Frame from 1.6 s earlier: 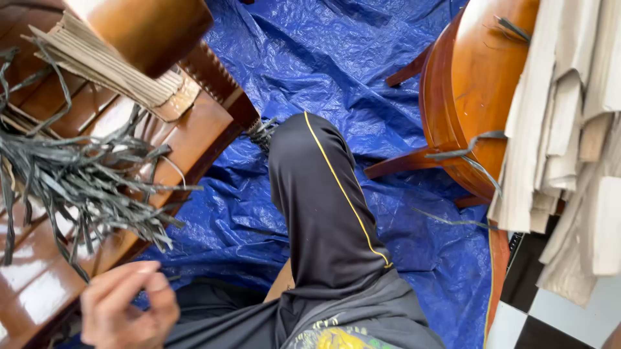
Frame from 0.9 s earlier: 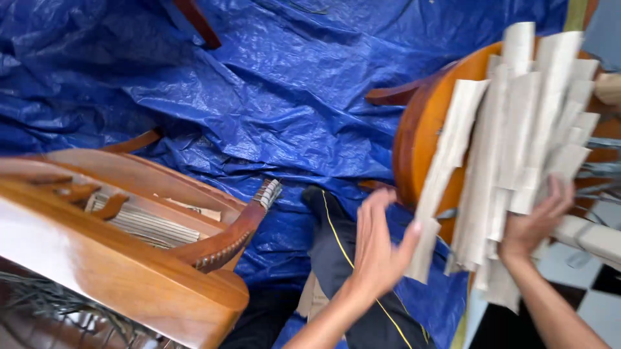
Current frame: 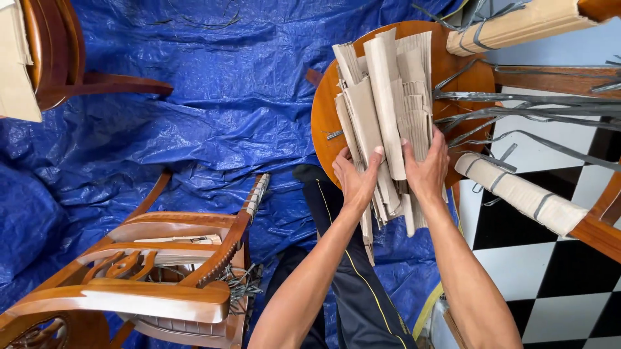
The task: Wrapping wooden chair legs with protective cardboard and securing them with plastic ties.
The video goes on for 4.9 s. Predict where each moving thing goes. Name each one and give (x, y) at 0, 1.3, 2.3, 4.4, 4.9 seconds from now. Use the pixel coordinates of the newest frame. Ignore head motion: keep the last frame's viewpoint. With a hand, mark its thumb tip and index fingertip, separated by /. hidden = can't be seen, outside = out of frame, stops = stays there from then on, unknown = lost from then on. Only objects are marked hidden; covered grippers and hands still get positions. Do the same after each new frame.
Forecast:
stack of folded cardboard strips: (386, 126) outside outside outside outside
left hand: (378, 152)/(343, 151) outside outside outside unknown
right hand: (405, 142)/(431, 128) outside outside outside outside

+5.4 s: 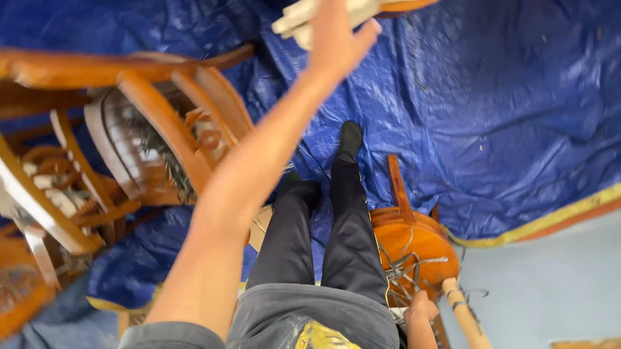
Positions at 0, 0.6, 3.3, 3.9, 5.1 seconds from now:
carved wooden armchair: (146, 131) (146, 131) (131, 109) (35, 74) (76, 124)
left hand: (372, 38)/(346, 0) (138, 223)/(127, 222) outside (103, 188)/(109, 178) (126, 202)/(142, 202)
right hand: (420, 287)/(425, 294) (205, 89)/(206, 82) (130, 17)/(163, 33) (105, 73)/(71, 10) (116, 140)/(130, 131)

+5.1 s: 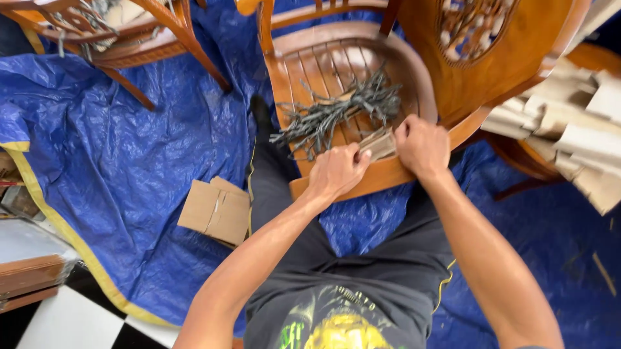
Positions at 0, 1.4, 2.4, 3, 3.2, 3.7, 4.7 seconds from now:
carved wooden armchair: (378, 92) (382, 87) (382, 87) (382, 87) (382, 87) (382, 87) (374, 77)
pale corrugated cardboard piece: (376, 145) (361, 124) (389, 132) (439, 146) (448, 139) (459, 122) (433, 127)
left hand: (368, 154)/(354, 162) (349, 119)/(349, 116) (380, 160)/(396, 149) (418, 164)/(429, 138) (433, 166)/(433, 131) (443, 151)/(442, 116) (321, 188)/(324, 144)
right hand: (400, 124)/(406, 129) (400, 96)/(403, 102) (425, 112)/(432, 95) (467, 141)/(464, 144) (477, 124)/(479, 132) (481, 115)/(503, 101) (464, 111)/(447, 112)

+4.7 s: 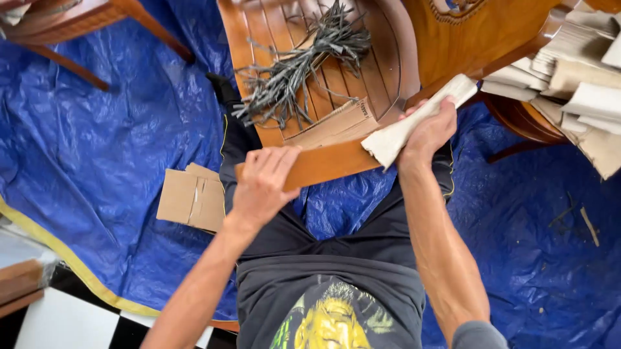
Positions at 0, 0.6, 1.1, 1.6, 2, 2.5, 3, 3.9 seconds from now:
carved wooden armchair: (354, 63) (364, 50) (346, 39) (343, 54) stops
bundle of gray plastic ties: (303, 66) (303, 66) (303, 66) (303, 66) (290, 63) (321, 39) (326, 45) (327, 46)
pale corrugated cardboard piece: (419, 118) (408, 122) (411, 128) (392, 139) (404, 132) (400, 127) (393, 120) (390, 117)
left hand: (298, 194)/(296, 147) (336, 189)/(322, 124) (388, 155)/(388, 125) (388, 161)/(383, 117) (390, 148)/(382, 117) (390, 145)/(380, 110) (383, 141)/(369, 107) outside
right hand: (452, 100)/(434, 101) (441, 108)/(428, 105) (432, 119)/(455, 110) (350, 27)/(354, 28) (303, 26)/(304, 21) (329, 28)/(331, 12) (350, 46)/(351, 26) (350, 42)/(350, 31)

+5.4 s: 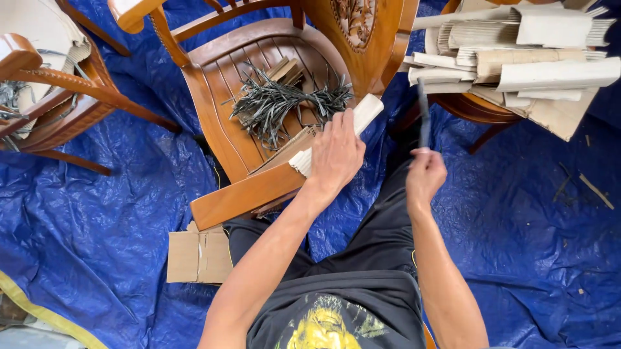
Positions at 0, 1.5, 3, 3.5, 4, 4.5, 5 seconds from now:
pale corrugated cardboard piece: (340, 134) (344, 141) (318, 151) (313, 162) stops
gray plastic tie: (424, 126) (364, 115) (367, 106) (376, 103) (370, 107) (371, 114) (376, 116)
left hand: (357, 137)/(349, 115) (361, 100)/(355, 103) (368, 108)/(363, 103) (370, 104)/(366, 92) (362, 113)/(358, 107) (365, 109)/(359, 110) (376, 111)/(373, 110)
right hand: (422, 148)/(412, 152) (373, 106)/(365, 125) (372, 105)/(378, 105) (375, 107)/(369, 112) (376, 109)/(370, 116) (371, 114)/(382, 115) (374, 118)/(383, 119)

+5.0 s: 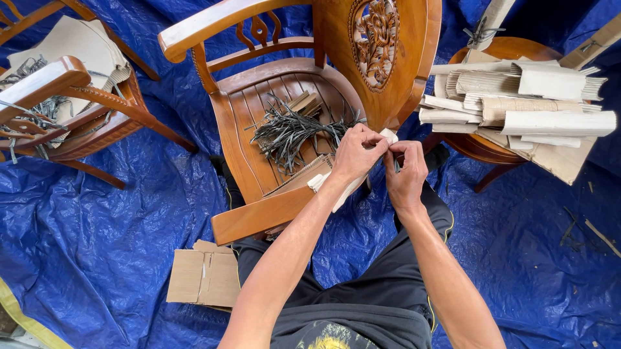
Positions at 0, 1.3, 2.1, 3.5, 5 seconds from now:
gray plastic tie: (388, 145) (373, 146) (387, 147) (379, 143) (383, 152)
left hand: (388, 142)/(385, 141) (374, 141)/(365, 124) (381, 145)/(384, 141) (376, 144)/(380, 133) (325, 127)/(329, 122)
right hand: (386, 148)/(394, 149) (379, 175)/(377, 166) (374, 159)/(378, 155) (380, 150)/(379, 149) (392, 187)/(392, 185)

